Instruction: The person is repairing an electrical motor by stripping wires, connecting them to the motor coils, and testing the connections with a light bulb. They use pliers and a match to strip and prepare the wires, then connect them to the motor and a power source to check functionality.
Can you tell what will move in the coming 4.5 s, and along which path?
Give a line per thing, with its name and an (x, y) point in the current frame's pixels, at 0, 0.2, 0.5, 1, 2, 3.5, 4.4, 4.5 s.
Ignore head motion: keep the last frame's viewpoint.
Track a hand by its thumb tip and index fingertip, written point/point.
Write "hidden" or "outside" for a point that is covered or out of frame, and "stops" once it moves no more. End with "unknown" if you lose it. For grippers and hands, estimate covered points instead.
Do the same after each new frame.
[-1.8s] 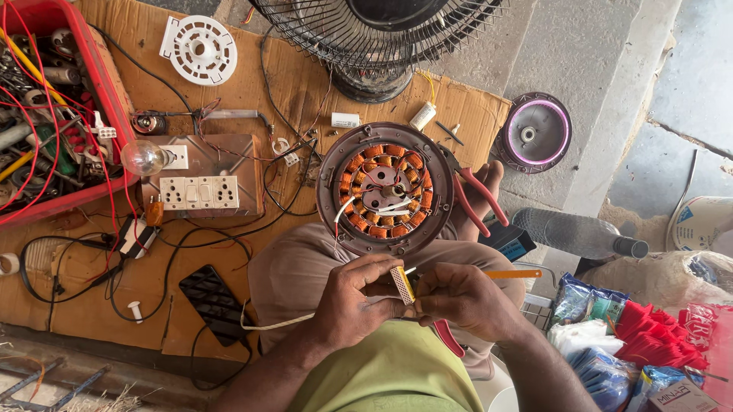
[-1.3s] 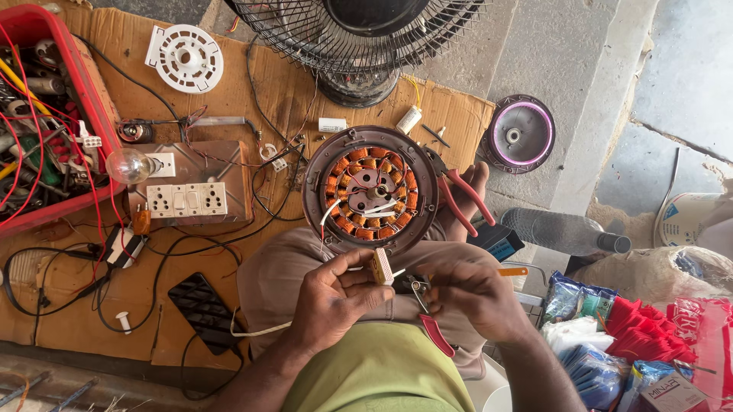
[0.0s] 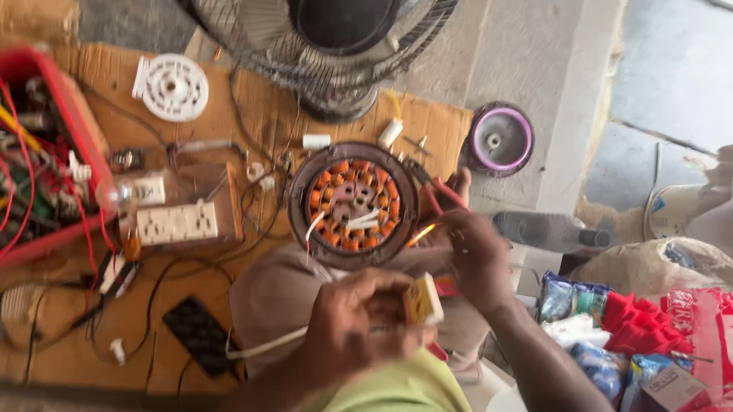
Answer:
yellow matchbox: (423, 301) (376, 308) (313, 327) (305, 324) (307, 325) (303, 332) (215, 281) (227, 275)
matchstick: (427, 230) (448, 209) (451, 208) (428, 214) (423, 217) (452, 319) hidden hidden
left hand: (414, 335)/(413, 291) (375, 337)/(370, 297) (319, 351)/(305, 311) (313, 343)/(294, 313) (315, 345)/(295, 314) (312, 349)/(293, 317) (226, 281)/(209, 278) (216, 279)/(197, 281)
right hand: (456, 230)/(448, 219) (472, 213)/(466, 204) (457, 215)/(447, 201) (441, 215)/(434, 209) (436, 214)/(428, 205) (477, 287)/(479, 299) (606, 255)/(608, 250) unknown

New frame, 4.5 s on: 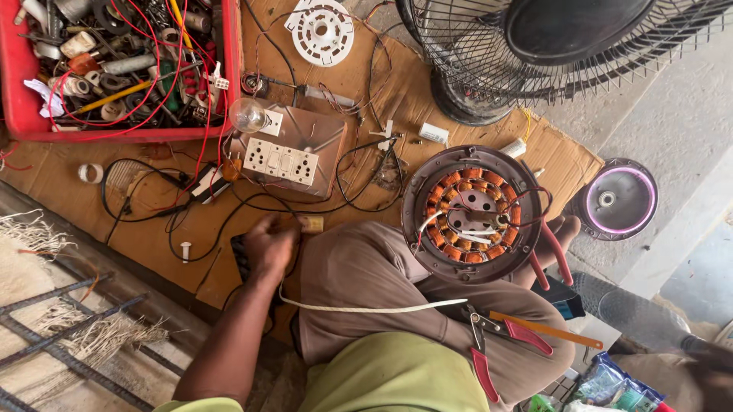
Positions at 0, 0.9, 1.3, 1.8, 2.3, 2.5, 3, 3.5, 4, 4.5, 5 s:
orange electrical plug: (233, 169) (245, 164) (252, 158) (261, 155) (274, 152) stops
left hand: (299, 223)/(281, 217) (244, 169)/(230, 160) (254, 161)/(239, 153) (263, 146)/(251, 140) (380, 219)/(378, 205) (472, 260)/(478, 246) (499, 259)/(511, 251) (500, 256)/(505, 254) (500, 255)/(506, 251) (496, 256)/(508, 250) (506, 255)/(508, 253)

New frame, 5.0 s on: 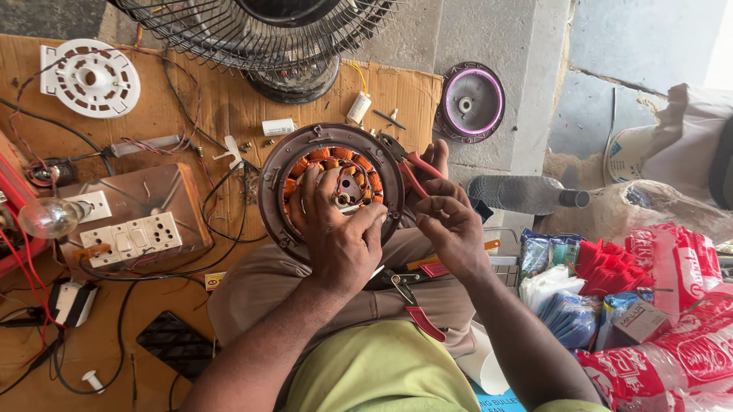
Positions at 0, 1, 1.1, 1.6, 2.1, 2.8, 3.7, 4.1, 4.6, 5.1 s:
left hand: (382, 214)/(381, 212) (381, 213)/(380, 213) (379, 212)/(380, 214) (374, 214)/(380, 211) (380, 213)/(379, 211) (373, 218)/(378, 206) (386, 218)/(381, 205) (340, 225)/(332, 214) (317, 253)/(321, 235) (320, 245)/(334, 235)
right hand: (421, 220)/(418, 213) (385, 235)/(391, 214) (385, 231)/(391, 211) (392, 219)/(394, 217) (412, 223)/(412, 213) (393, 215)/(395, 207) (415, 224)/(416, 216) (402, 231)/(398, 211) (409, 223)/(412, 203) (398, 198)/(395, 185)

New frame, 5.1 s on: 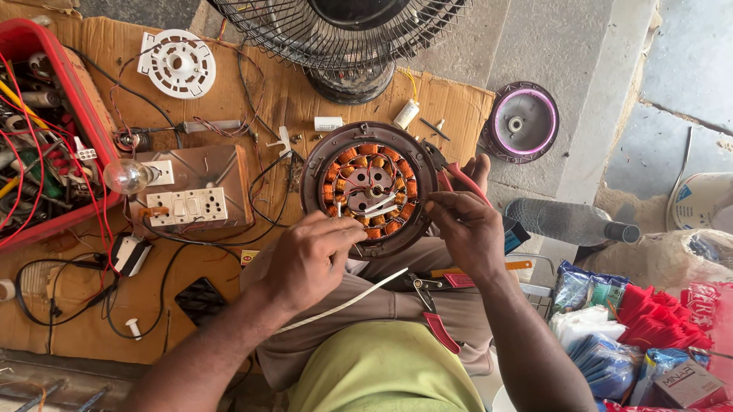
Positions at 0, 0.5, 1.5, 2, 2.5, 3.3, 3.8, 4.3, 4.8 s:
red motor lead wire with white sleeve: (341, 216) (391, 211) (412, 215) (411, 211) stops
left hand: (347, 240)/(361, 232) (391, 220)/(390, 207) (407, 219)/(410, 207) stops
right hand: (429, 207)/(429, 195) (423, 219)/(422, 215) (420, 227)/(420, 217) (421, 227)/(419, 216) (423, 215)/(426, 204) (414, 224)/(409, 214) (417, 224)/(421, 213) (435, 219)/(430, 205) (415, 224)/(418, 207)

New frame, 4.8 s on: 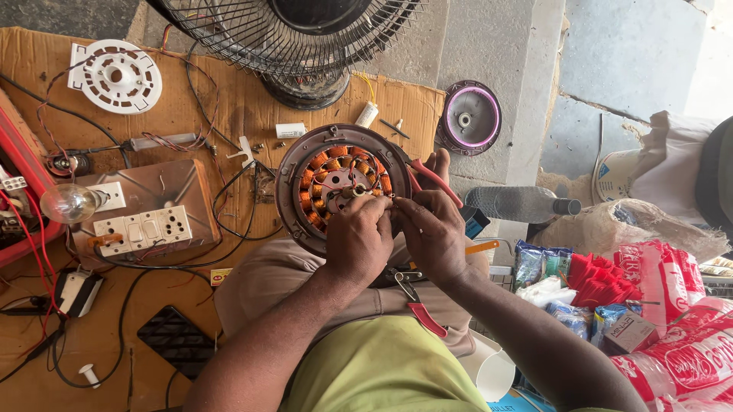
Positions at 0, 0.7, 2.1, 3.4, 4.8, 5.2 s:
right hand: (396, 216)/(398, 200) (419, 212)/(409, 196) (404, 206)/(402, 191) (415, 205)/(411, 193) (405, 211)/(402, 199) (418, 201)/(412, 201)

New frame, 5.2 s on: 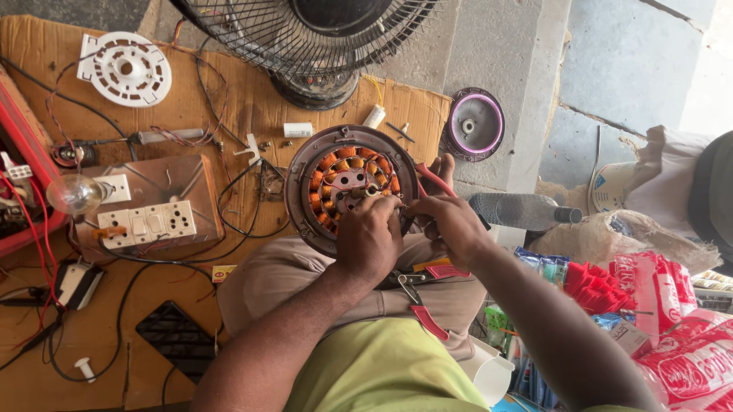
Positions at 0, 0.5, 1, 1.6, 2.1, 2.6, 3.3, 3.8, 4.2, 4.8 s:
red-handled wire stripper: (419, 295) (419, 295) (419, 295) (419, 295) (419, 295) (419, 295) (419, 295) (419, 295) (419, 295) (455, 297)
right hand: (420, 205)/(414, 204) (411, 210)/(412, 199) (419, 215)/(419, 195) (413, 212)/(411, 208) (406, 212)/(407, 203) (420, 209)/(416, 200) (406, 208)/(409, 202) (420, 208)/(425, 200) (444, 272)/(436, 258) (475, 310)/(479, 303)

